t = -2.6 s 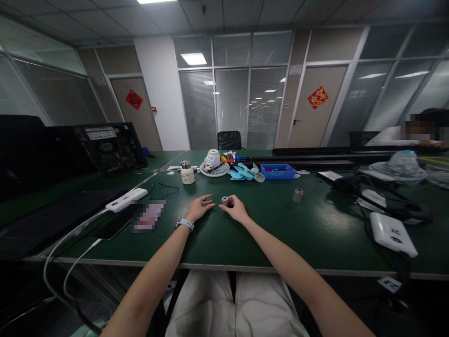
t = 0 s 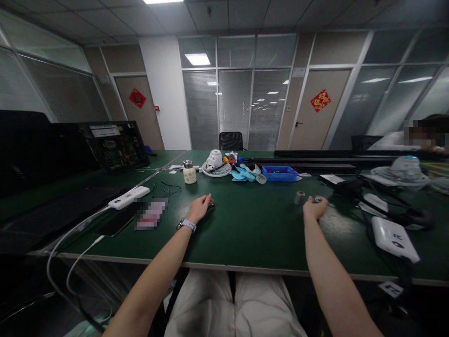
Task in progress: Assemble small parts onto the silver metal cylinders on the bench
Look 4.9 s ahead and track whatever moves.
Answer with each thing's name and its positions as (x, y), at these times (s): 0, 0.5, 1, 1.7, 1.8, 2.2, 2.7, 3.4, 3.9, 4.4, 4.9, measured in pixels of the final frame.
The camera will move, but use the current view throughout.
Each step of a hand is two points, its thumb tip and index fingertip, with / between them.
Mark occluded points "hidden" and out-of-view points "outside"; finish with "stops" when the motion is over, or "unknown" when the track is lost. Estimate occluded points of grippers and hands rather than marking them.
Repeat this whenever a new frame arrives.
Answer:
silver metal cylinder: (300, 198) (300, 198) (300, 198) (300, 198) (300, 198) (300, 198) (300, 198) (300, 198) (242, 206) (243, 207) (239, 207)
small dark screw: (213, 204) (213, 204) (213, 204) (216, 202) (235, 197) (310, 195) (310, 194) hidden hidden hidden hidden
left hand: (211, 195)/(213, 202) (210, 195)/(212, 201) (207, 194)/(206, 197) (208, 196)/(207, 198) (208, 196)/(207, 198) (208, 197)/(207, 199) (207, 198)/(207, 199) (206, 198)/(206, 199) (234, 204)/(234, 199) (242, 199)/(241, 200) (220, 209)/(219, 209)
right hand: (310, 198)/(317, 196) (303, 200)/(317, 194) (220, 204)/(222, 199) (218, 200)/(219, 201) (237, 194)/(237, 194) (313, 196)/(314, 195) (312, 195)/(313, 194) (296, 194)/(300, 188) (237, 204)/(242, 191) (235, 208)/(241, 202) (234, 209)/(240, 203)

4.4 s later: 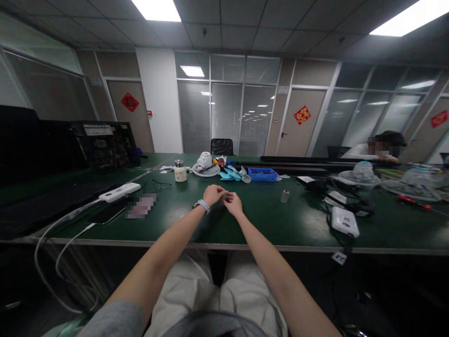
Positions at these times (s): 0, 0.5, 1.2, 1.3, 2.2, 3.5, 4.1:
silver metal cylinder: (227, 198) (223, 197) (223, 196) (223, 195) (231, 196) (286, 199) (281, 198)
left hand: (227, 191)/(226, 193) (207, 201)/(206, 202) (198, 192)/(199, 199) (198, 193)/(200, 199) (199, 193)/(199, 201) (198, 193)/(198, 202) (192, 194)/(198, 197)
right hand: (220, 200)/(226, 195) (220, 201)/(226, 196) (218, 200)/(224, 197) (217, 201)/(224, 197) (232, 192)/(228, 192) (280, 198)/(286, 197) (206, 202)/(210, 199)

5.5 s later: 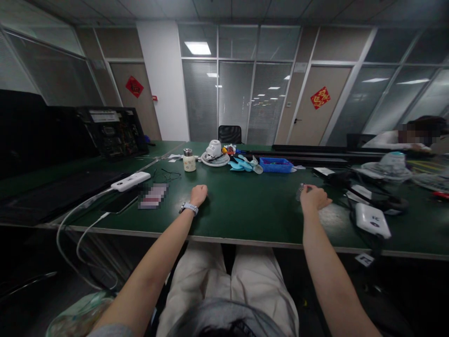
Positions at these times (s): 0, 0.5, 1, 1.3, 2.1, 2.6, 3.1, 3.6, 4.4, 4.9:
silver metal cylinder: (300, 194) (300, 194) (300, 194) (305, 192) (227, 187) (229, 186) (229, 188) (236, 184) (240, 183) (281, 180)
small dark screw: (302, 185) (303, 185) (303, 184) hidden hidden hidden (214, 184) (212, 190) (212, 190) hidden
left hand: (205, 188)/(207, 195) (205, 189)/(207, 195) (205, 188)/(208, 195) (205, 188)/(208, 195) (219, 185)/(221, 183) (230, 183)/(227, 180) (215, 184)/(207, 183) (213, 185)/(209, 185) stops
right hand: (306, 187)/(307, 188) (308, 188)/(308, 189) (306, 189)/(310, 189) (298, 194)/(307, 194) (222, 190)/(230, 189) (223, 191)/(229, 189) (224, 191)/(232, 190) (236, 182)/(235, 183) (243, 177)/(236, 181) (276, 176)/(279, 176)

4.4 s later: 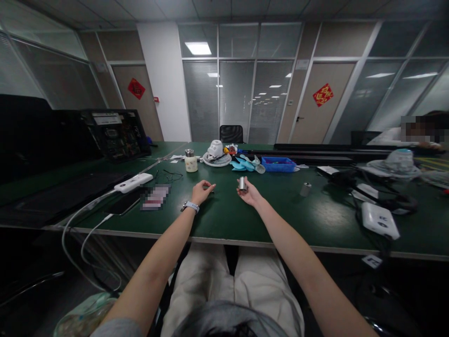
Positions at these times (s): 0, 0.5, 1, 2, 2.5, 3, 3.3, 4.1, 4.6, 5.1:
silver metal cylinder: (306, 189) (306, 189) (306, 189) (306, 189) (306, 189) (306, 189) (306, 189) (302, 196) (239, 192) (238, 191)
silver metal cylinder: (242, 183) (283, 179) (293, 181) stops
left hand: (215, 185)/(211, 187) (216, 186)/(211, 188) (214, 184)/(210, 186) (208, 183)/(207, 182) (209, 183)/(207, 182) (209, 183)/(207, 182) (210, 183)/(208, 182) (216, 183)/(214, 181) (238, 185)/(236, 184) (222, 186)/(221, 186)
right hand: (245, 177)/(238, 181) (278, 175)/(282, 175) (287, 178)/(301, 175) (283, 163)/(287, 164) (293, 174)/(297, 175) (293, 176)/(296, 177) (293, 184)/(306, 178) (289, 194)/(296, 190) (232, 193)/(233, 185) (230, 194)/(237, 186)

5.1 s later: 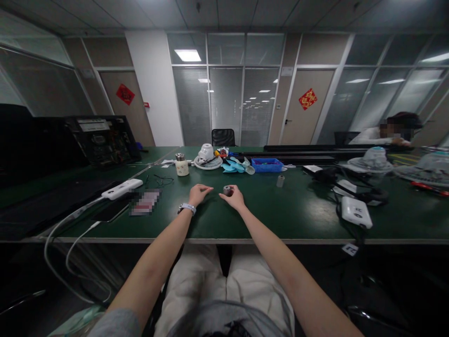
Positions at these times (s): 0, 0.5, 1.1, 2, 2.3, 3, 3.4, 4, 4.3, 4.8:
silver metal cylinder: (227, 191) (228, 190) (240, 188) (239, 186) (239, 184) (307, 189) stops
small dark screw: (213, 188) (210, 193) (210, 193) (210, 193) (210, 193) (210, 193) (210, 193) (250, 177) (306, 184) hidden
left hand: (213, 188)/(212, 187) (206, 184)/(208, 188) (203, 187)/(205, 192) (208, 185)/(208, 193) (207, 186)/(208, 190) (206, 186)/(206, 187) (195, 187)/(201, 193) (198, 190)/(202, 194) stops
right hand: (221, 195)/(228, 187) (225, 191)/(228, 188) (239, 182)/(236, 183) (241, 178)/(235, 185) (236, 183)/(236, 183) (301, 188)/(312, 189) (228, 192)/(229, 189) (252, 178)/(252, 177) (309, 184)/(310, 185) unknown

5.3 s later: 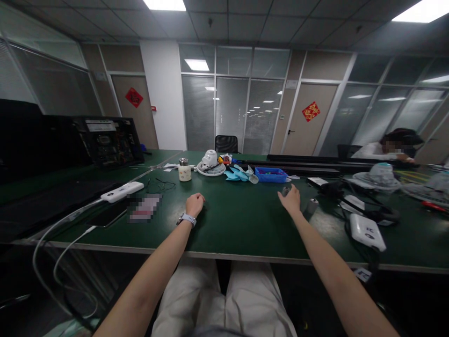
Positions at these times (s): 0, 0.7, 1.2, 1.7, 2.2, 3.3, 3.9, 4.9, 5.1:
silver metal cylinder: (286, 191) (232, 198) (224, 201) (231, 200) (235, 199) (234, 198) (258, 193) (292, 200) (292, 200)
left hand: (201, 199)/(205, 202) (214, 197)/(215, 195) (224, 196)/(224, 195) (215, 198)/(214, 197) (212, 196)/(212, 196) (210, 196)/(211, 197) (211, 197)/(211, 197) (201, 196)/(204, 194) (201, 197)/(206, 195)
right hand: (281, 193)/(292, 186) (228, 201)/(231, 197) (218, 205)/(221, 200) (226, 204)/(229, 199) (229, 201)/(235, 197) (234, 195)/(235, 193) (252, 194)/(258, 190) (215, 206)/(218, 201) (212, 203)/(215, 203)

